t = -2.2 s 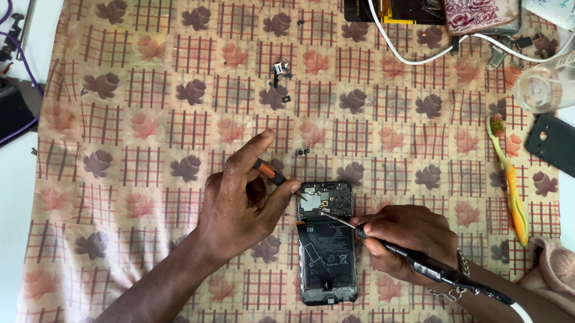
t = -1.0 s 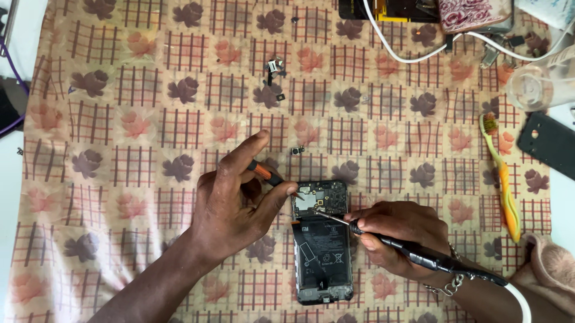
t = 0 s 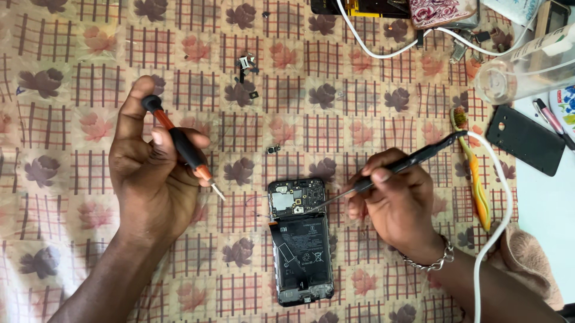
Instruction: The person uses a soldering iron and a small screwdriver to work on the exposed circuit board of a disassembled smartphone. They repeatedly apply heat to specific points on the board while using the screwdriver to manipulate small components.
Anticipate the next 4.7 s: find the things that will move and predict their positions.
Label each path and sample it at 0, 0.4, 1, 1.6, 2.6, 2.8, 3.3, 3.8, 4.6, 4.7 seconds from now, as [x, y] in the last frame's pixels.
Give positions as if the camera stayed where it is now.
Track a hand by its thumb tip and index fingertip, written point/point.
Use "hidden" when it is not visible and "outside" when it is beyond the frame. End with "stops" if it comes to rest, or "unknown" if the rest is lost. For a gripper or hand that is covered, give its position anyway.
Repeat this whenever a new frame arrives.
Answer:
orange and black small screwdriver: [182, 145] [229, 158] [250, 173] [250, 171] [251, 172] [253, 173] [252, 174] [245, 177] [245, 168] [246, 168]
black soldering iron with white cord: [395, 167] [381, 188] [386, 204] [387, 226] [374, 266] [366, 272] [346, 272] [405, 203] [404, 195] [402, 195]
left hand: [161, 127]/[154, 85] [233, 158]/[206, 107] [258, 181]/[236, 124] [258, 181]/[236, 124] [262, 181]/[238, 122] [264, 184]/[240, 123] [264, 186]/[241, 123] [257, 180]/[230, 119] [258, 177]/[220, 117] [259, 177]/[222, 119]
right hand: [382, 172]/[371, 176] [354, 196]/[346, 189] [354, 204]/[348, 194] [349, 223]/[346, 209] [328, 243]/[337, 236] [325, 254]/[334, 242] [321, 260]/[328, 256] [377, 200]/[369, 192] [374, 194]/[369, 183] [373, 196]/[367, 184]

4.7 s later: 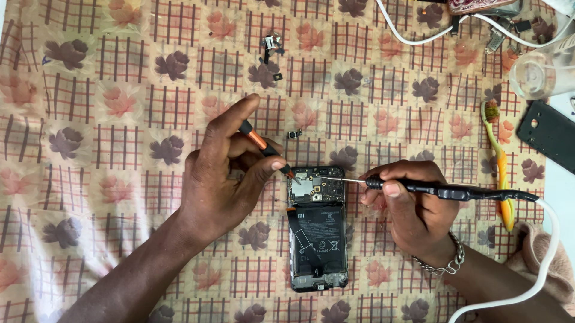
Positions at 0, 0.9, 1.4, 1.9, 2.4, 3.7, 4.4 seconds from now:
black soldering iron with white cord: [428, 188] [424, 163] [422, 157] [422, 157] [420, 152] [428, 125] [424, 127]
left hand: [280, 161]/[248, 98] [283, 166]/[256, 101] [282, 167]/[257, 102] [282, 166]/[257, 102] [283, 165]/[256, 102] [281, 160]/[256, 96] [285, 162]/[262, 100]
right hand: [396, 188]/[390, 175] [393, 165]/[388, 161] [392, 166]/[383, 157] [402, 160]/[401, 143] [423, 156]/[454, 99] [435, 126]/[484, 75] [428, 124]/[463, 90]

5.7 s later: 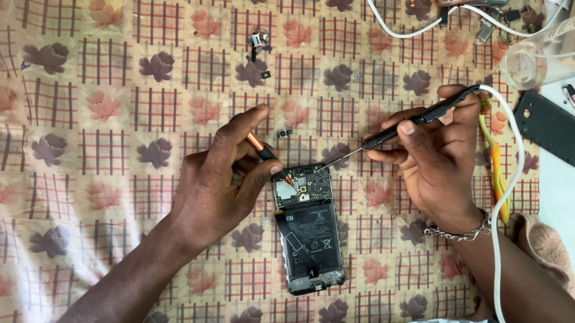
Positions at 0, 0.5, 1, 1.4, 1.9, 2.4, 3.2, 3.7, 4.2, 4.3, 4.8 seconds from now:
black soldering iron with white cord: [404, 127] [404, 130] [404, 134] [405, 132] [405, 133] [405, 133] [408, 139] [411, 143] [404, 142] stops
left hand: [277, 167]/[257, 107] [276, 165]/[258, 107] [277, 167]/[262, 110] [277, 168]/[276, 132] [280, 167]/[280, 145] stops
right hand: [409, 124]/[436, 95] [408, 126]/[423, 116] [408, 131]/[428, 112] [410, 129]/[428, 113] [406, 129]/[426, 118] [410, 129]/[427, 119] [410, 134]/[435, 119] [411, 139]/[441, 124] [412, 135]/[432, 117] [416, 133]/[435, 115] [415, 135]/[433, 120]

